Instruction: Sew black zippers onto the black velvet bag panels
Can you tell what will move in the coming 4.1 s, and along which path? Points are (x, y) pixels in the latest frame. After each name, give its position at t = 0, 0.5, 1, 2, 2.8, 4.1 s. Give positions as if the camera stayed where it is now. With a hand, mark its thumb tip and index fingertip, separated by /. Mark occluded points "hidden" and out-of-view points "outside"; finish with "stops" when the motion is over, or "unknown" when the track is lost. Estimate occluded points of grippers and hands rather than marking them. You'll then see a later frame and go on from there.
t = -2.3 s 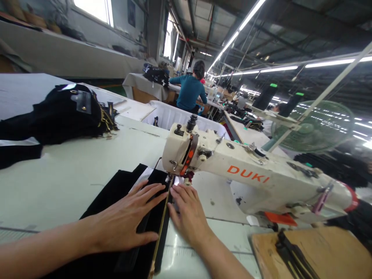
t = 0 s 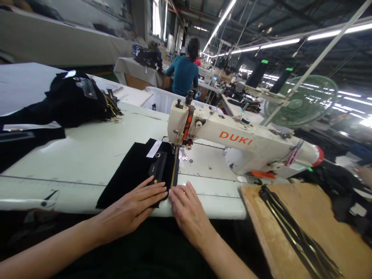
black velvet bag panel: (139, 175) (140, 178) (143, 169) (150, 147) (149, 146) (149, 144)
black zipper with gold teeth: (174, 170) (174, 171) (175, 166) (175, 156) stops
right hand: (175, 203)/(166, 191) (172, 197)/(165, 196) (175, 181)/(168, 182) (180, 161)/(180, 155) (191, 149)/(188, 150) (180, 161)/(174, 155)

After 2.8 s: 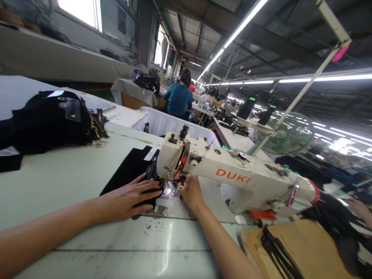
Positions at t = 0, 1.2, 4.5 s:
black velvet bag panel: (134, 177) (134, 175) (37, 117)
black zipper with gold teeth: (162, 186) (161, 188) (81, 120)
black velvet bag panel: (9, 160) (9, 160) outside
right hand: (183, 181)/(180, 182) (169, 197)/(163, 189) (168, 202)/(166, 192)

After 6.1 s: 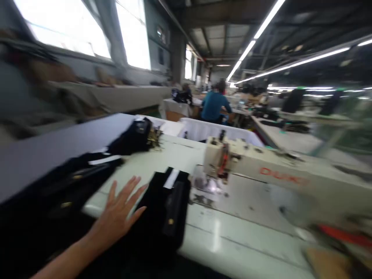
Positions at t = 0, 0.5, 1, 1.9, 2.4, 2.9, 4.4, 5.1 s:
black velvet bag panel: (160, 215) (163, 211) (154, 212) (157, 207) (157, 207) (157, 207) (162, 214) (181, 201)
black zipper with gold teeth: hidden hidden hidden (220, 241) (206, 240) (210, 240) (200, 216) (204, 208)
left hand: (142, 204)/(143, 187) (68, 189)/(68, 173) (153, 198)/(160, 184) (227, 243)/(219, 256) (215, 245)/(206, 251) (207, 255)/outside (190, 184)/(188, 184) (197, 211)/(207, 192)

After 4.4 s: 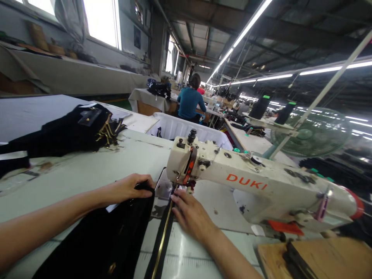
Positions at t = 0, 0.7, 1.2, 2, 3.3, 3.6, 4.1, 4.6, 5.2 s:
black velvet bag panel: (108, 242) (139, 220) (139, 219) (135, 229) (127, 235) (134, 225) (131, 230) (132, 228) (137, 223)
black zipper with gold teeth: (163, 235) (169, 223) (170, 222) (169, 230) (169, 223) (171, 217) (169, 224) (169, 222) (167, 228)
left hand: (155, 194)/(152, 194) (160, 229)/(174, 204) (161, 218)/(175, 198) (158, 248)/(175, 216) outside/(164, 265) (155, 244)/(171, 227) (153, 260)/(172, 222) (156, 254)/(173, 221) (148, 264)/(173, 211)
right hand: (175, 212)/(171, 198) (173, 210)/(171, 198) (177, 204)/(174, 192) (172, 220)/(170, 208) (159, 266)/(152, 269) (160, 262)/(156, 267) (164, 271)/(153, 263) outside/(155, 262) (177, 211)/(171, 200)

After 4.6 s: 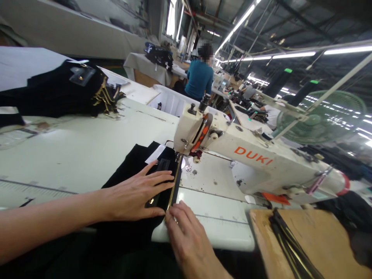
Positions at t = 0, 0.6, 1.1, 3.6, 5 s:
black velvet bag panel: (139, 188) (143, 185) (143, 178) (144, 170) (149, 153)
black zipper with gold teeth: (174, 186) (172, 191) (173, 186) (177, 170) (176, 166)
left hand: (162, 209)/(178, 186) (155, 217)/(178, 178) (153, 215)/(175, 177) (147, 206)/(168, 185) (165, 176)/(173, 178)
right hand: (172, 230)/(162, 215) (180, 179)/(174, 169) (180, 178)/(174, 169) (173, 186)/(170, 186) (177, 174)/(174, 171)

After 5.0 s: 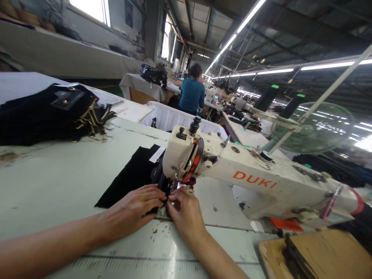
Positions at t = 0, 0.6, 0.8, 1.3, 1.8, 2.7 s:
black velvet bag panel: (137, 180) (138, 178) (138, 176) (139, 175) (137, 175) (139, 170)
left hand: (155, 208)/(165, 209) (149, 211)/(173, 199) (150, 209)/(172, 197) (152, 207)/(171, 197) (150, 207)/(170, 196) (153, 197)/(172, 192)
right hand: (171, 202)/(166, 199) (178, 199)/(173, 195) (180, 196)/(181, 188) (178, 192)/(177, 192) (192, 179)/(189, 180) (175, 197)/(170, 187)

